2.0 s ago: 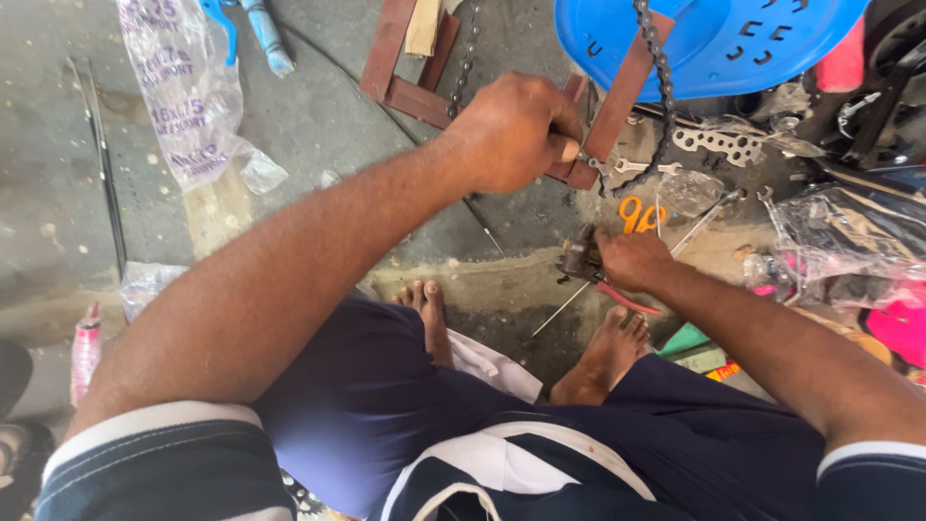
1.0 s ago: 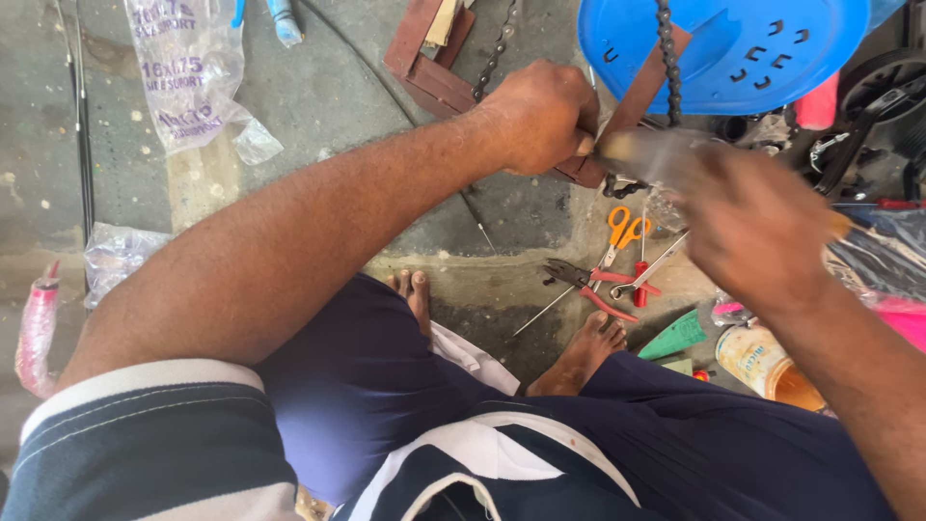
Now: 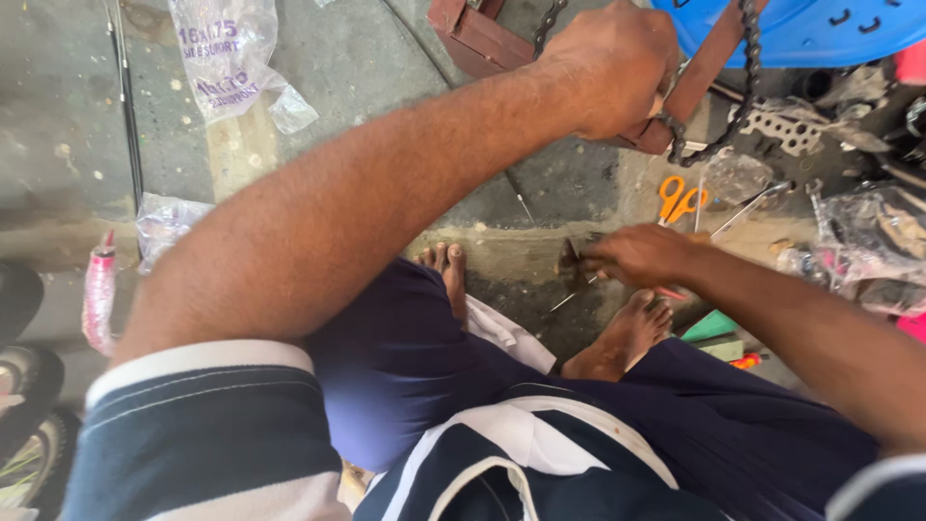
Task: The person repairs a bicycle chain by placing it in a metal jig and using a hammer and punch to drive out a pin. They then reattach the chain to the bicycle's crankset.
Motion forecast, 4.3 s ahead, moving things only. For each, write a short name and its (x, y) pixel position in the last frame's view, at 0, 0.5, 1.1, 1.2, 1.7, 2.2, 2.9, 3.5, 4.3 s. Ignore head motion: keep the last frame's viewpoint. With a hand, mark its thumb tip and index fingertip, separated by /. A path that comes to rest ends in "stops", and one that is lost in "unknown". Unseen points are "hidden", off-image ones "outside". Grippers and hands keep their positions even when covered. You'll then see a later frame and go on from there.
wooden-handled hammer: (596, 260) (743, 237) (743, 237) (743, 237) (743, 237) (635, 248) (779, 205) (800, 140) (790, 121)
bicycle chain: (697, 156) (705, 163) (715, 149) (710, 148) (713, 160) (710, 165) (701, 151) (688, 160) (694, 166)
small dark metal nut: hidden hidden (696, 140) (688, 136) (678, 134) (673, 131) (673, 131) hidden hidden
left hand: (643, 106)/(653, 74) (651, 121)/(652, 103) (654, 122)/(652, 102) (652, 120)/(652, 105) (653, 121)/(649, 103) (648, 121)/(647, 104) (638, 124)/(640, 96) (634, 114)/(642, 97) (642, 122)/(650, 97)
right hand: (599, 278)/(588, 259) (505, 176)/(508, 162) (698, 147)/(748, 96) (688, 149)/(744, 92) (670, 154)/(728, 95) (601, 273)/(601, 253) (762, 236)/(767, 223) (789, 184)/(823, 148) (812, 172)/(818, 104)

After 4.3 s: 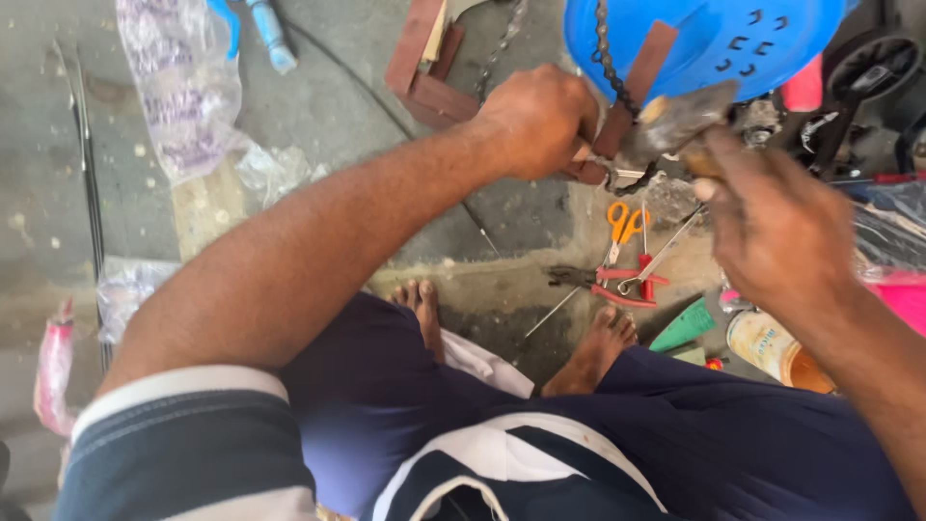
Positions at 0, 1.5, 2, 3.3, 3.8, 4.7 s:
wooden-handled hammer: (694, 145) (611, 286) (613, 304) stops
bicycle chain: (628, 188) (623, 167) (505, 155) (447, 25) (434, 28) (686, 95)
red-brown metal jig: (492, 127) (492, 127) (546, 152) hidden hidden hidden
white cloth: (486, 365) (486, 365) (486, 365) hidden (609, 441) hidden
left hand: (579, 154)/(582, 132) (578, 132)/(592, 129) (545, 142)/(520, 129) (459, 63)/(450, 44) (455, 51)/(453, 31) (536, 344)/(539, 327)
right hand: (720, 185)/(713, 129) (627, 297)/(596, 272) (565, 220)/(577, 160) unknown

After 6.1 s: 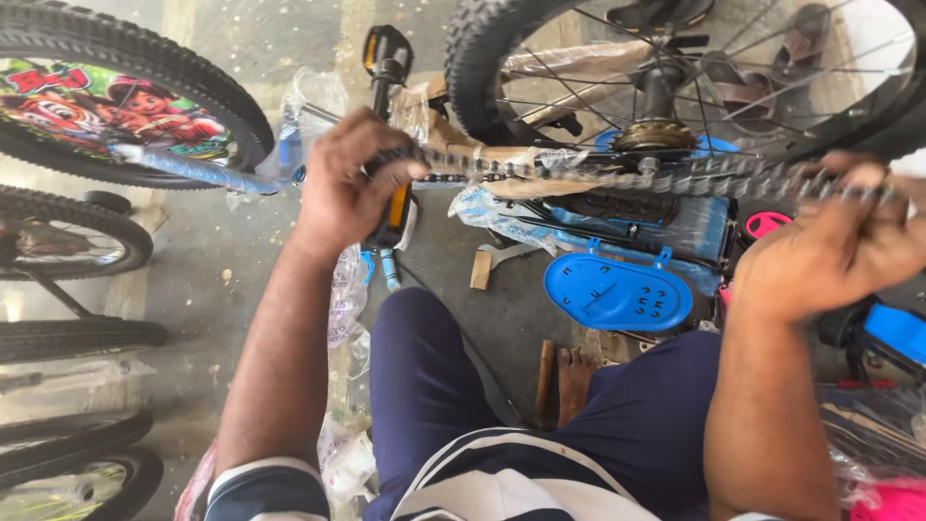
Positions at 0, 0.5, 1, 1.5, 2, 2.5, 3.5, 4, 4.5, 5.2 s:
bicycle chain: (608, 177) (519, 129) (531, 152) (541, 144) (536, 137) (542, 131) (422, 170) (434, 159) (478, 145) (532, 115)
left hand: (435, 167)/(413, 147) (342, 134)/(325, 128) (354, 143)/(338, 130) (372, 116)/(349, 114) (343, 87)/(325, 90) (352, 86)/(330, 91) (351, 150)/(337, 143) (372, 163)/(363, 148) (390, 169)/(386, 152) (396, 159)/(393, 144)
right hand: (836, 177)/(855, 180) (731, 145)/(737, 131) (741, 151)/(755, 142) (736, 178)/(750, 171) (744, 169)/(762, 165) (730, 173)/(755, 170) (450, 171)/(436, 157) (440, 175)/(410, 149) (465, 203)/(445, 167) (537, 282)/(535, 248)

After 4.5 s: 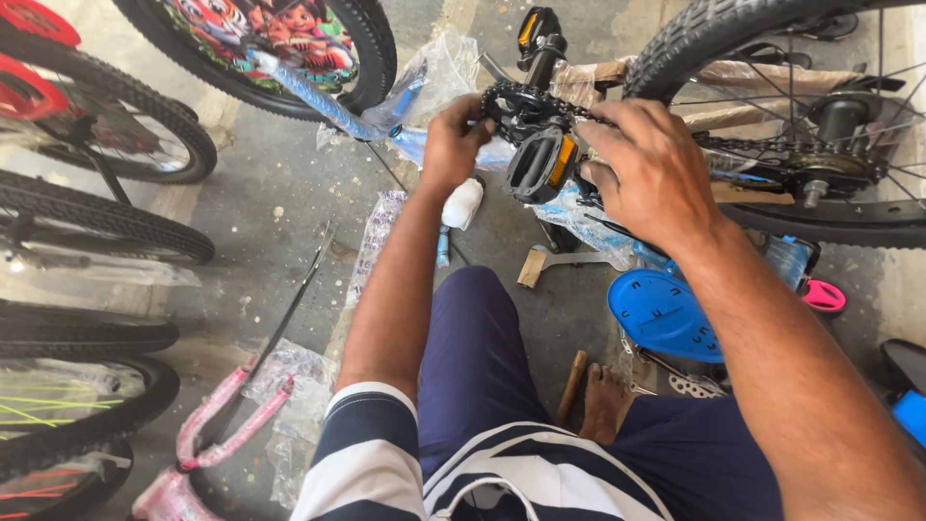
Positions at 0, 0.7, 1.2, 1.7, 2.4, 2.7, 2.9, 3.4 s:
bicycle chain: (593, 119) (649, 100) hidden hidden (616, 195) stops
steel socket wrench: hidden hidden hidden (717, 440) outside (754, 441) (744, 360) (729, 304)
left hand: (491, 127)/(491, 108) (492, 119)/(491, 104) (536, 182)/(524, 158) (571, 367)/(570, 355) (582, 227)/(576, 218) (564, 209)/(569, 188) (558, 213)/(574, 186) (547, 188)/(559, 179)
right hand: (590, 169)/(584, 128) (642, 264)/(649, 230) outside (697, 459)/(702, 461) outside (763, 464)/(744, 442) (736, 380)/(727, 367) (724, 315)/(711, 303)

